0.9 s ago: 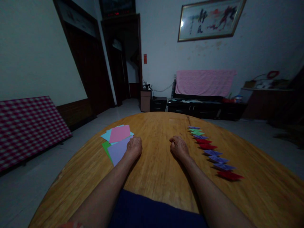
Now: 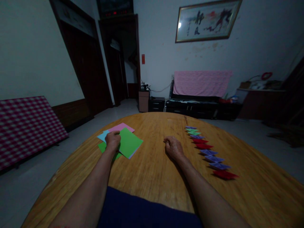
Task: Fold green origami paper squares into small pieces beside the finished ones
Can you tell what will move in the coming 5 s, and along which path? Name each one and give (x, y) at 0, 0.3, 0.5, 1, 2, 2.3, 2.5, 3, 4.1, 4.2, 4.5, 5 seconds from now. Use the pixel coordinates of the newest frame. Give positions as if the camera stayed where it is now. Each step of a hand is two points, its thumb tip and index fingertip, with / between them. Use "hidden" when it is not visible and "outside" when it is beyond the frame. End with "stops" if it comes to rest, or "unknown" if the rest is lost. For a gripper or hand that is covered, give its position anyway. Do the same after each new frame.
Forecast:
green paper square: (128, 142) (127, 143) (127, 144) (119, 141) (153, 139) (155, 140) (156, 141) (156, 142) (161, 147) stops
lavender paper square: (133, 153) (131, 151) (129, 150) (120, 144) stops
right hand: (168, 143)/(164, 141) (168, 143)/(164, 143) (168, 144)/(164, 143) (168, 144)/(163, 143) (161, 143)/(157, 135) (161, 143)/(157, 141) (163, 140)/(161, 140) (166, 146)/(163, 143) (170, 151)/(170, 146) (169, 151)/(170, 145) (168, 149)/(170, 144) (168, 148)/(168, 146)

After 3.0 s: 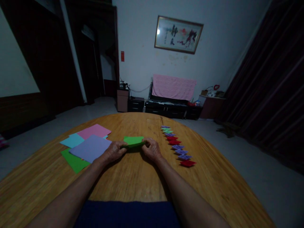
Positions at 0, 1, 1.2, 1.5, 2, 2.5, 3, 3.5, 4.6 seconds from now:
green paper square: (133, 142) (139, 146) (139, 146) (138, 146) (137, 146) (136, 142) (141, 140) (140, 141) (140, 144)
left hand: (125, 149)/(130, 150) (130, 145)/(130, 136) (130, 145)/(130, 136) (130, 145)/(130, 137) (130, 145)/(131, 138) (133, 141)/(128, 132) (136, 138)/(137, 139) (136, 139)/(136, 141) (136, 140)/(135, 143)
right hand: (143, 145)/(141, 142) (147, 149)/(147, 145) (146, 149)/(147, 144) (145, 147)/(147, 143) (145, 147)/(145, 145) (146, 142)/(144, 143) (148, 138)/(147, 136) (148, 138)/(147, 140) (151, 139)/(149, 141)

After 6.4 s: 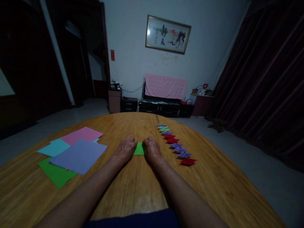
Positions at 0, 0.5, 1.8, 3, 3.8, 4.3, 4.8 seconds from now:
left hand: (133, 145)/(135, 148) (139, 148)/(138, 148) (132, 151)/(136, 145) (133, 152)/(135, 144) (132, 152)/(135, 147) (125, 151)/(133, 146) (144, 150)/(141, 142)
right hand: (146, 144)/(143, 145) (142, 149)/(142, 147) (147, 150)/(142, 144) stops

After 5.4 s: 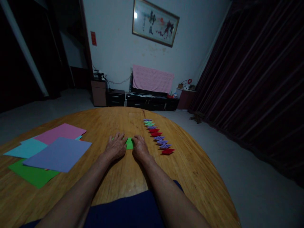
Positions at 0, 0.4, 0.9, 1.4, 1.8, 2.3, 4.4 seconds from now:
green paper square: (129, 144) (128, 144) (128, 143) (125, 143) (125, 143) (125, 143) (122, 144)
left hand: (125, 144)/(128, 139) (128, 145)/(129, 139) (130, 146)/(129, 139) (130, 145)/(131, 139) (130, 145)/(131, 138) (130, 143)/(131, 137) (108, 146)/(114, 142)

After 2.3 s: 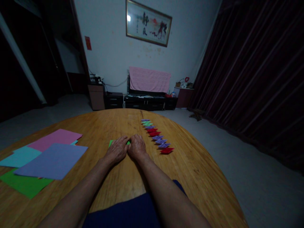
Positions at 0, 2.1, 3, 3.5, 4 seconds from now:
left hand: (128, 144)/(129, 139) (106, 149)/(112, 145) (116, 149)/(119, 141) (117, 146)/(119, 138) (116, 147)/(118, 145)

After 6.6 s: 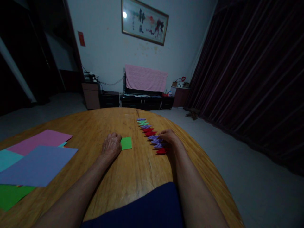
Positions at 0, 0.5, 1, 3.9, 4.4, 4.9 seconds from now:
purple origami boat: (153, 138) (152, 135) (156, 121) (152, 121) stops
left hand: (119, 140)/(121, 140) (118, 140)/(121, 140) (119, 140)/(121, 140) (135, 128)/(131, 128) stops
right hand: (160, 138)/(159, 139) (160, 136)/(160, 138) (162, 123)/(160, 126) (155, 122)/(154, 122) stops

